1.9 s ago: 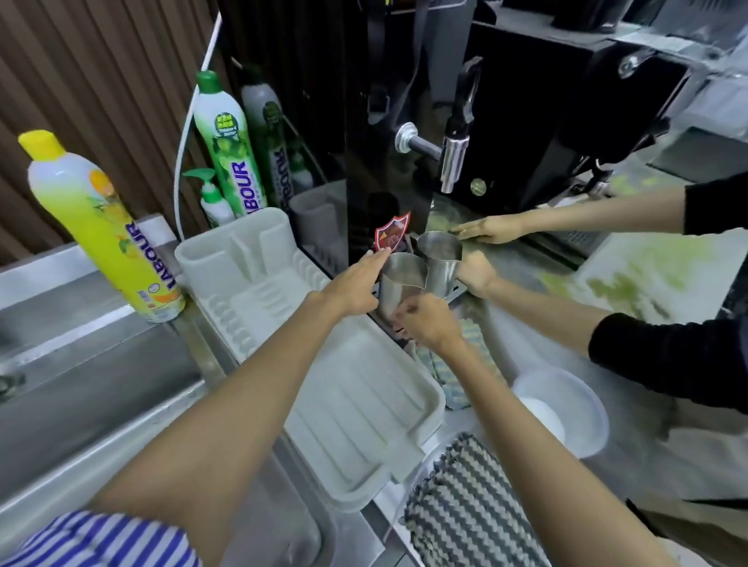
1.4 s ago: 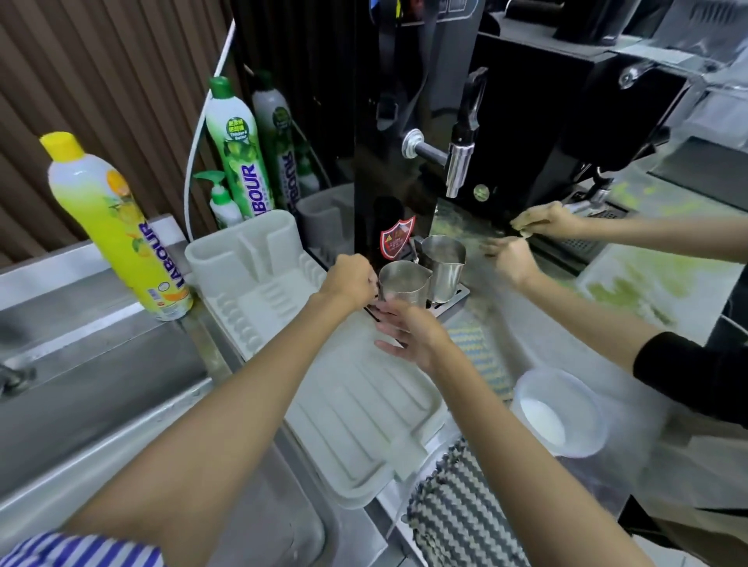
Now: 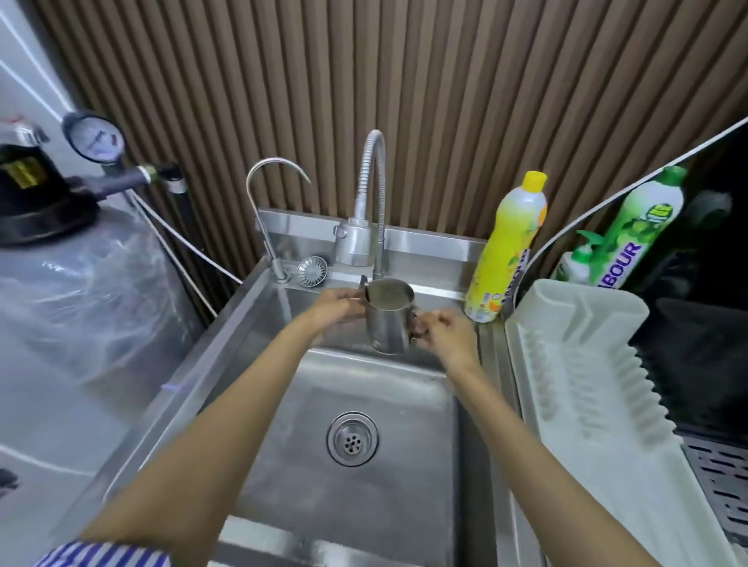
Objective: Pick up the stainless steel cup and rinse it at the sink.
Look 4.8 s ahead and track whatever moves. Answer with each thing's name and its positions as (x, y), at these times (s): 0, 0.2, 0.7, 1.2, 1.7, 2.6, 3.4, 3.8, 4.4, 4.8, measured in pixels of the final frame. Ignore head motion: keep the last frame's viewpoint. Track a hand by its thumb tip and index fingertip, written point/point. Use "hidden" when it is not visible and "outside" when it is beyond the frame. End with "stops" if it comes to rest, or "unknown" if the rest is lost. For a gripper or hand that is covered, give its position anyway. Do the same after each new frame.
stainless steel cup with handle: (389, 316) (386, 310) (416, 290) (402, 292) (353, 300) (338, 305) (340, 308) (353, 289) (357, 312) (354, 285)
left hand: (362, 312)/(367, 298) (351, 296)/(348, 295) (370, 291)/(357, 295) (357, 300)/(337, 308) (373, 313)/(349, 267) (371, 308)/(326, 275) (366, 304)/(325, 277) (377, 312)/(340, 262) (376, 313)/(351, 295) (379, 302)/(332, 252)
right hand: (417, 313)/(418, 324) (416, 313)/(411, 318) (443, 295)/(440, 300) (429, 293)/(426, 300) (387, 305)/(381, 311) (375, 299)/(371, 311) (375, 297)/(374, 310) (386, 295)/(390, 300) (383, 290)/(392, 305) (383, 295)/(386, 301)

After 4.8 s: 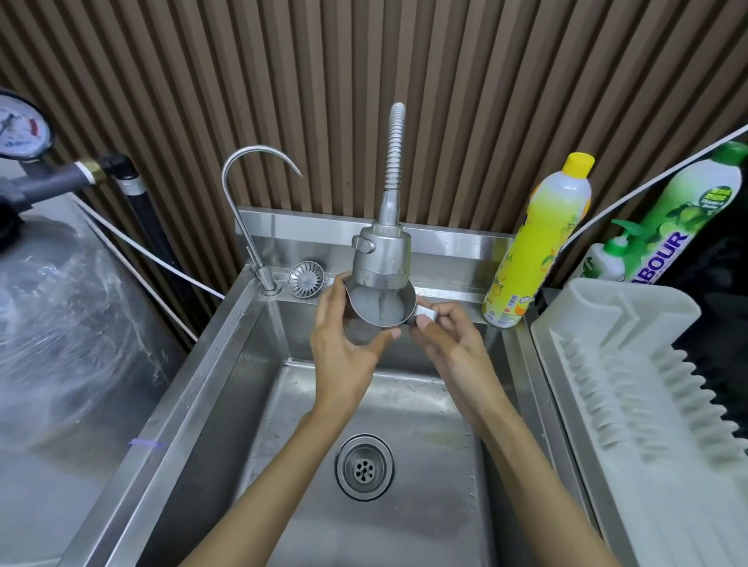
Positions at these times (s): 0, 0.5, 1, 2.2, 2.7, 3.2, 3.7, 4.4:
stainless steel cup with handle: (380, 309) (389, 338) (377, 311) (380, 341) (381, 303) (395, 335) (366, 305) (384, 308)
left hand: (413, 328)/(346, 265) (417, 349)/(366, 313) (407, 331)/(357, 263) (410, 337)/(364, 308) (405, 325)/(359, 255) (415, 339)/(386, 315) (401, 327)/(355, 258) (410, 333)/(358, 270)
right hand: (414, 316)/(419, 324) (416, 316)/(430, 332) (411, 319)/(416, 330) (410, 306)/(420, 324) (409, 315)/(416, 325) (415, 308)/(435, 321) (399, 318)/(406, 329) (421, 313)/(431, 320)

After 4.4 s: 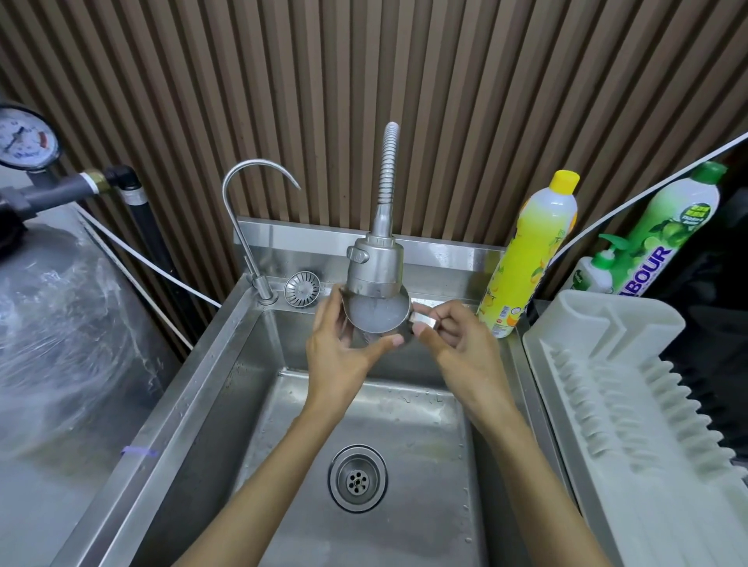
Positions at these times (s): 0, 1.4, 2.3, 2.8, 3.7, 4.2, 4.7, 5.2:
stainless steel cup with handle: (378, 317) (372, 346) (357, 332) (391, 337) (369, 337) (374, 363) (370, 313) (379, 348)
left hand: (402, 342)/(353, 280) (405, 333)/(354, 306) (388, 338)/(342, 296) (362, 383)/(349, 358) (395, 362)/(362, 314) (388, 341)/(356, 336) (400, 334)/(353, 274) (403, 344)/(370, 314)
right hand: (413, 322)/(423, 328) (408, 317)/(417, 332) (391, 322)/(401, 332) (396, 342)/(386, 334) (400, 340)/(414, 347) (402, 326)/(417, 340) (407, 320)/(416, 328) (403, 311)/(422, 335)

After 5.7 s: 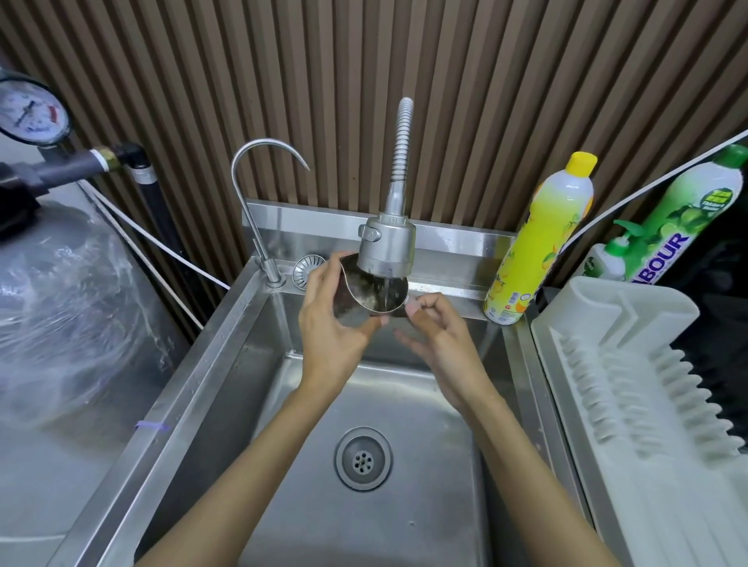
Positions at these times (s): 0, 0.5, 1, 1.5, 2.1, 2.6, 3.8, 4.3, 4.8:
stainless steel cup with handle: (369, 293) (391, 321) (362, 292) (399, 314) (365, 310) (398, 304) (374, 292) (397, 322) (375, 298)
left hand: (394, 317)/(353, 253) (411, 316)/(378, 288) (396, 313)/(351, 247) (425, 316)/(392, 290) (409, 314)/(341, 259) (422, 326)/(386, 286) (396, 311)/(358, 245) (426, 328)/(389, 303) (400, 318)/(345, 251)
right hand: (403, 305)/(411, 317) (422, 289)/(432, 307) (403, 299)/(401, 309) (424, 286)/(441, 303) (405, 306)/(403, 320) (432, 297)/(442, 307) (400, 304)/(409, 314) (419, 292)/(438, 303) (405, 304)/(413, 316)

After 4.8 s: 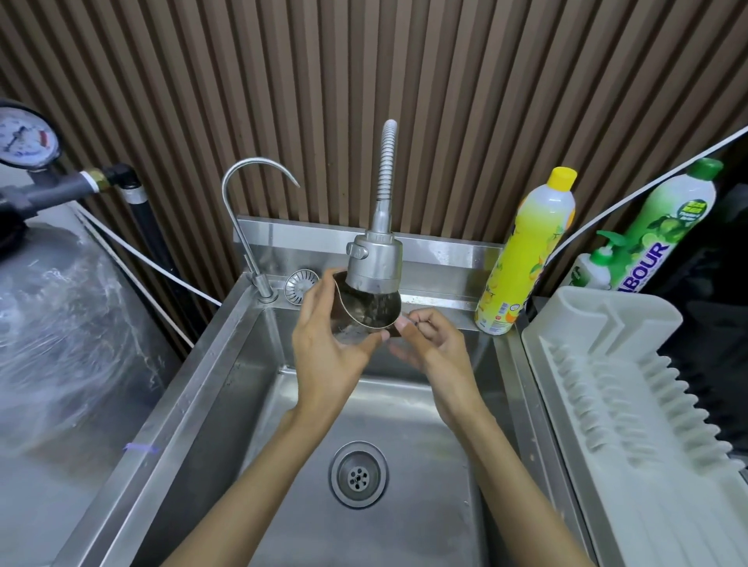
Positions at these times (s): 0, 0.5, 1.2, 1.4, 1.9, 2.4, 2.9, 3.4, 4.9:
stainless steel cup with handle: (365, 313) (388, 336) (365, 356) (389, 348) (360, 316) (389, 338) (366, 313) (390, 336) (353, 306)
left hand: (390, 333)/(334, 268) (412, 337)/(384, 318) (396, 337)/(348, 321) (408, 337)/(383, 327) (391, 335)/(335, 273) (409, 335)/(380, 315) (398, 328)/(343, 265) (404, 340)/(383, 315) (394, 324)/(351, 268)
right hand: (395, 319)/(403, 330) (407, 306)/(425, 318) (395, 326)/(405, 344) (406, 310)/(423, 328) (397, 320)/(400, 331) (409, 308)/(426, 327) (395, 326)/(399, 335) (408, 312)/(425, 325) (389, 315)/(396, 326)

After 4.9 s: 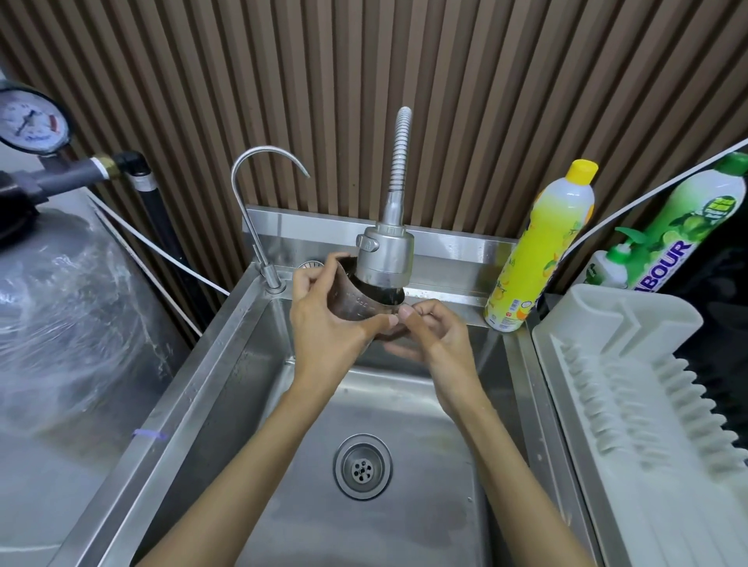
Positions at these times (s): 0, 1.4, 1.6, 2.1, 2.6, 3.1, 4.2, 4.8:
stainless steel cup with handle: (361, 299) (396, 337) (394, 311) (360, 322) (385, 346) (418, 302) (395, 345) (365, 306)
left hand: (403, 319)/(360, 260) (413, 336)/(390, 313) (417, 330)/(383, 291) (399, 326)/(350, 277) (364, 382)/(370, 371) (377, 377)/(381, 359) (412, 335)/(379, 320) (397, 328)/(355, 261)
right hand: (398, 309)/(405, 321) (412, 303)/(431, 323) (418, 301)/(438, 312) (400, 315)/(406, 332) (395, 328)/(398, 321) (409, 335)/(395, 327) (421, 306)/(438, 326) (402, 314)/(403, 323)

